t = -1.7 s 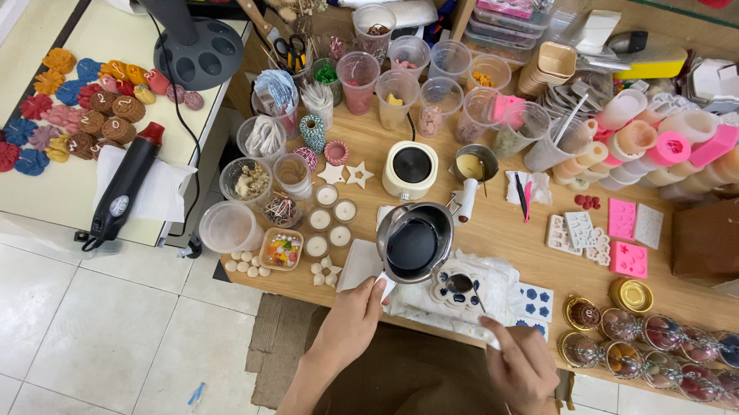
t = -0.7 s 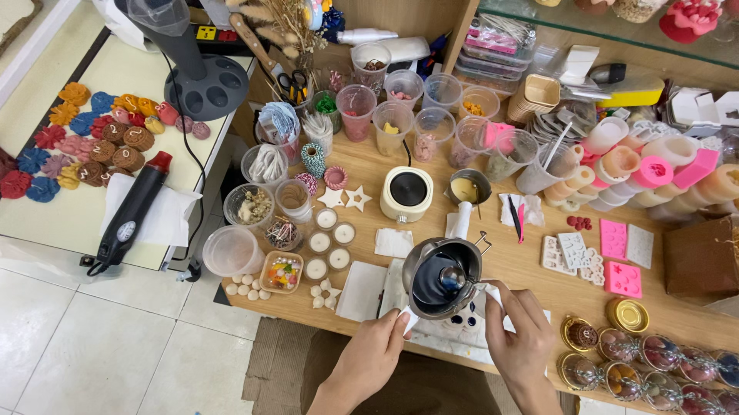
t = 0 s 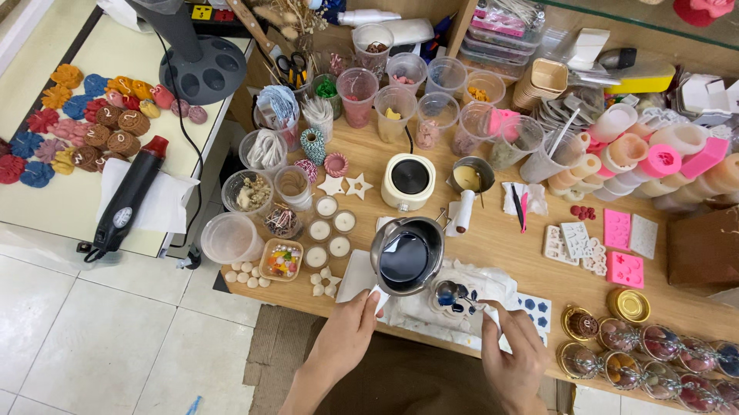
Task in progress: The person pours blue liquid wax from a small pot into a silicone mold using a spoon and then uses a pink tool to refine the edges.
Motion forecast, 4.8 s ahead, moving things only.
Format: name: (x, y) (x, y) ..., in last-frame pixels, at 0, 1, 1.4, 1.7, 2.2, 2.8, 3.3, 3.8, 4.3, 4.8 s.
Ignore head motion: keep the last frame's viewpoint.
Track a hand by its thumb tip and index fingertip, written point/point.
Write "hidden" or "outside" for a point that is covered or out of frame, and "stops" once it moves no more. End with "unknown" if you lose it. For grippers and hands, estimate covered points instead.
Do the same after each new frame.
metal spoon with wire handle: (456, 295) (452, 296) (454, 295) (460, 295) (454, 295) (454, 296) (454, 298) (486, 299) (486, 306) (489, 307)
small white tissue: (492, 315) (476, 333) (480, 333) (495, 323) (472, 338) (472, 342) (470, 343) (521, 338) (496, 355) (492, 361)
right hand: (491, 317)/(494, 302) (480, 333)/(474, 315) (484, 330)/(478, 314) (499, 322)/(497, 307) (481, 334)/(473, 320) (481, 338)/(471, 323) (481, 342)/(471, 324) (532, 332)/(531, 322) (512, 353)/(500, 337) (510, 364)/(498, 345)

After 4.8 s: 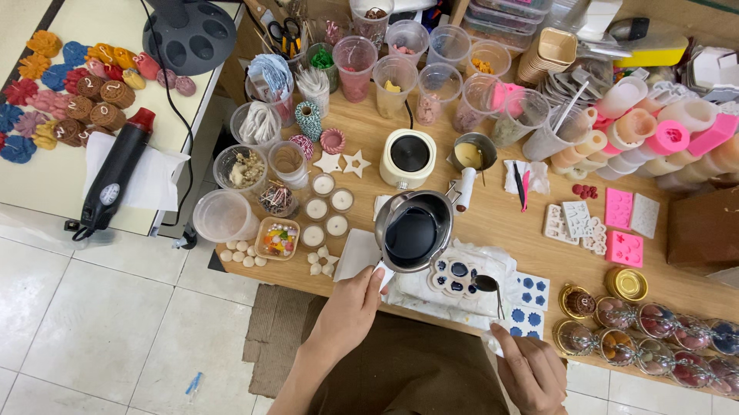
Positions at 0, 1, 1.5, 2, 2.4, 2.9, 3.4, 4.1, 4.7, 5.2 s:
small steel melting pot with white handle: (413, 232) (451, 244) (464, 250) (463, 251) (459, 249) (426, 234) stops
metal spoon with wire handle: (491, 287) (480, 256) (479, 258) (483, 254) (482, 257) (491, 280) (486, 281) (489, 280) (476, 278) (467, 280)
small white tissue: (493, 341) (520, 286) (515, 283) (516, 284) (523, 287) (529, 310) (514, 315) (523, 312) (508, 310) (488, 320)
left hand: (381, 271)/(383, 284) (410, 284)/(407, 299) (422, 289)/(415, 306) (422, 290)/(414, 306) (419, 288)/(412, 304) (392, 273)/(390, 289) stops
right hand: (511, 343)/(499, 325) (530, 282)/(532, 269) (526, 278)/(527, 265) (528, 278)/(529, 265) (534, 279)/(538, 267) (539, 306)/(542, 293) (523, 311)/(521, 299) (534, 307)/(536, 294) (516, 308)/(515, 294) (498, 316)/(490, 302)

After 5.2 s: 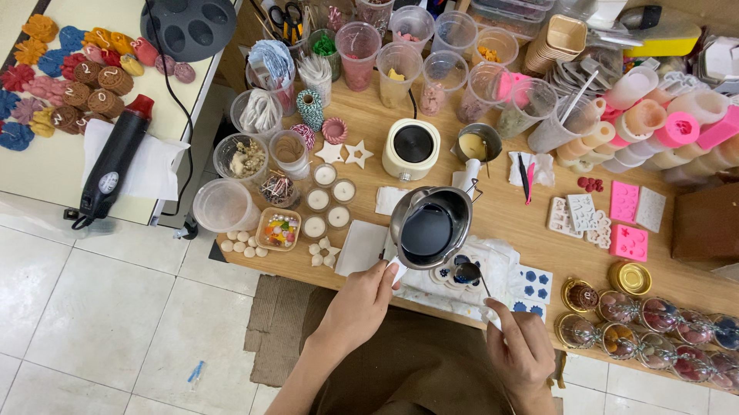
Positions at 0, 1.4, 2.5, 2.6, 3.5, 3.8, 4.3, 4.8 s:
metal spoon with wire handle: (472, 276) (498, 264) (495, 266) (495, 266) (495, 265) (496, 260) (482, 264) (472, 274)
small white tissue: (492, 317) (534, 299) (508, 312) (508, 312) (508, 313) (524, 306) (489, 323) (478, 327)
right hand: (502, 312)/(495, 299) (546, 292)/(547, 281) (518, 303)/(513, 295) (516, 303)/(512, 296) (516, 306)/(512, 296) (534, 302)/(533, 290) (506, 321)/(491, 302) (498, 329)/(483, 313)

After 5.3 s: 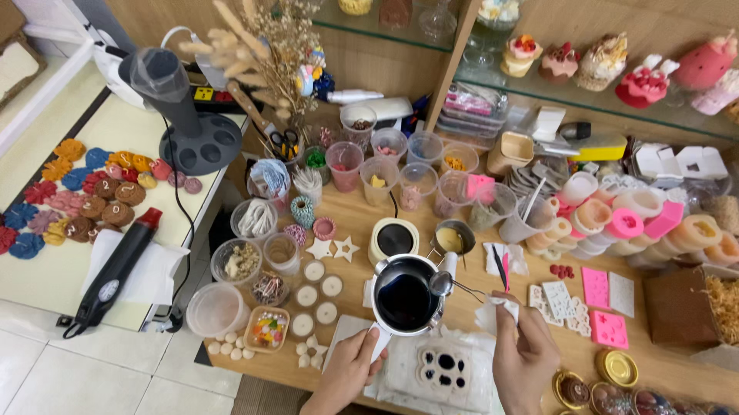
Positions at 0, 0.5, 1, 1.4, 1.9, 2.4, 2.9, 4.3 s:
small steel melting pot with white handle: (406, 295) (384, 245) (392, 228) stops
metal spoon with wire handle: (450, 285) (400, 224) (394, 227) (405, 232) stops
pink craft tool: (506, 271) (506, 271) (506, 271) (506, 271) (506, 271) (503, 255) (522, 286) (440, 369)
small white tissue: (497, 314) (432, 223) (414, 220) (448, 234) (528, 291) (507, 271) (543, 310) (461, 394)
left hand: (375, 332)/(381, 358) (362, 275)/(370, 295) (373, 260)/(383, 278) (369, 255)/(376, 265) (340, 269)/(334, 257) (327, 308)/(319, 300) (364, 364)/(360, 345) (403, 374)/(395, 364)
right hand: (503, 313)/(502, 297) (436, 219)/(433, 218) (413, 215)/(417, 220) (441, 229)/(455, 209) (524, 281)/(531, 281) (499, 267)/(510, 271) (536, 303)/(537, 308) (455, 386)/(461, 378)

